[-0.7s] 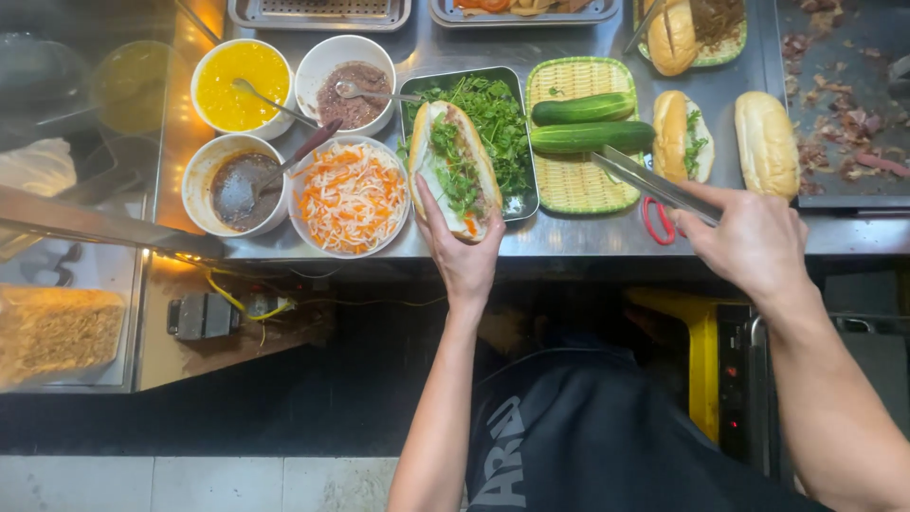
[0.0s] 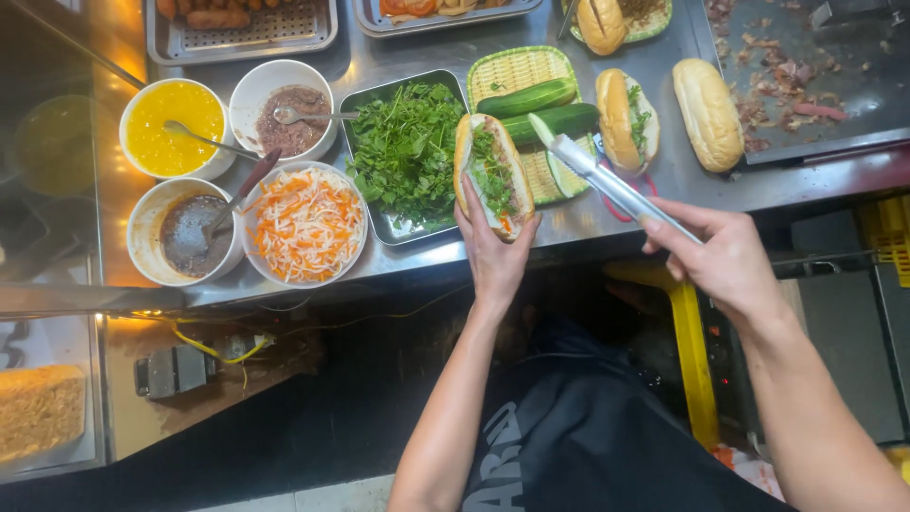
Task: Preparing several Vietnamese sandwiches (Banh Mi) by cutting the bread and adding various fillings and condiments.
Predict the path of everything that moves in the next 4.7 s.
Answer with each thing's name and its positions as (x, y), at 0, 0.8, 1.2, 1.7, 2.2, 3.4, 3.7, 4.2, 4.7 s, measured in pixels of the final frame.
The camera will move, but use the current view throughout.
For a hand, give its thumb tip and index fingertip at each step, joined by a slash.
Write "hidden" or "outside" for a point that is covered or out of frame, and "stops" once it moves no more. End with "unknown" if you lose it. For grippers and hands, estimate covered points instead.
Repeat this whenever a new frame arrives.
metal tongs: (623, 192) (753, 53) outside (701, 91) (540, 209) (465, 231) (473, 240) (493, 174) (476, 177)
filled baguette sandwich: (492, 175) (661, 105) stops
baguette sandwich with red sauce: (600, 20) (600, 20) (600, 20) (582, 51) (463, 178) (378, 182) (384, 193) (378, 197) (396, 192)
cucumber slice: (542, 132) (691, 79) (706, 79) hidden hidden hidden hidden hidden hidden
bunch of cilantro sprigs: hidden hidden hidden hidden hidden (371, 217) (386, 224) (371, 226) (395, 209)
left hand: (540, 220)/(459, 175) (713, 145)/(664, 74) (701, 92)/(659, 54) (620, 69)/(586, 33) (469, 232)/(452, 201) (439, 219)/(334, 195) (436, 228)/(336, 203) (428, 230)/(334, 207) (449, 228)/(354, 193)
right hand: (643, 228)/(638, 206) (759, 89)/(777, 59) (698, 24)/(703, 4) (726, 117)/(723, 94) (601, 229)/(577, 217) (497, 253)/(486, 208) (496, 261)/(486, 215) (517, 200)/(520, 165) (502, 206)/(503, 170)

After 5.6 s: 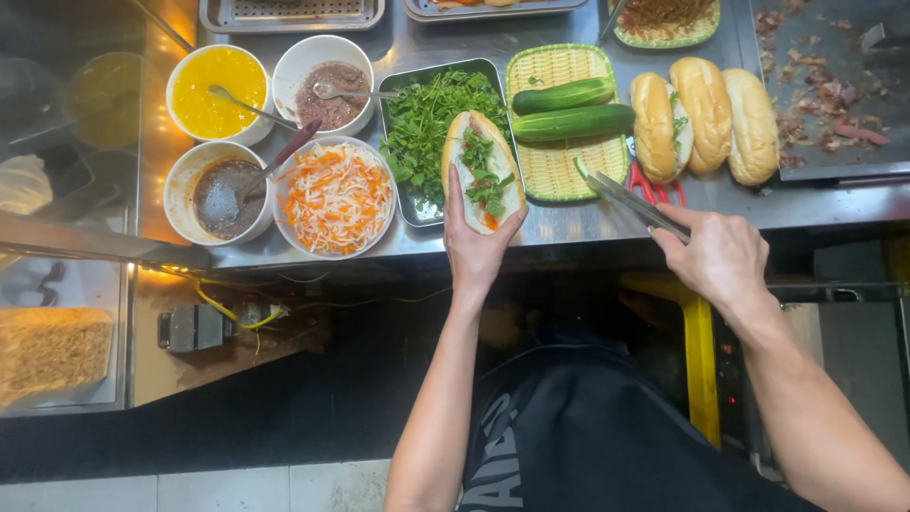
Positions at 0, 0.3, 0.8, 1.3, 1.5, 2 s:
metal tongs: (637, 205) (643, 192) (703, 168) (892, 97) (866, 83) (469, 12)
baguette sandwich with red sauce: (482, 172) (516, 162) (630, 122) (778, 77) (760, 80) (721, 73)
cucumber slice: (586, 174) (568, 147) (591, 137) (698, 123) hidden hidden
bunch of cilantro sprigs: (483, 182) (519, 174) (636, 135) (783, 89) (755, 88) (722, 57)
left hand: (524, 213)/(447, 164) (556, 210)/(484, 153) (661, 184)/(591, 115) (765, 158)/(729, 79) (757, 159)/(717, 77) (466, 190)/(464, 182)
right hand: (656, 234)/(665, 207) (662, 231)/(673, 203) (708, 215)/(732, 177) (880, 142)/outside (860, 124)/(877, 116) (506, 37)/(504, 1)

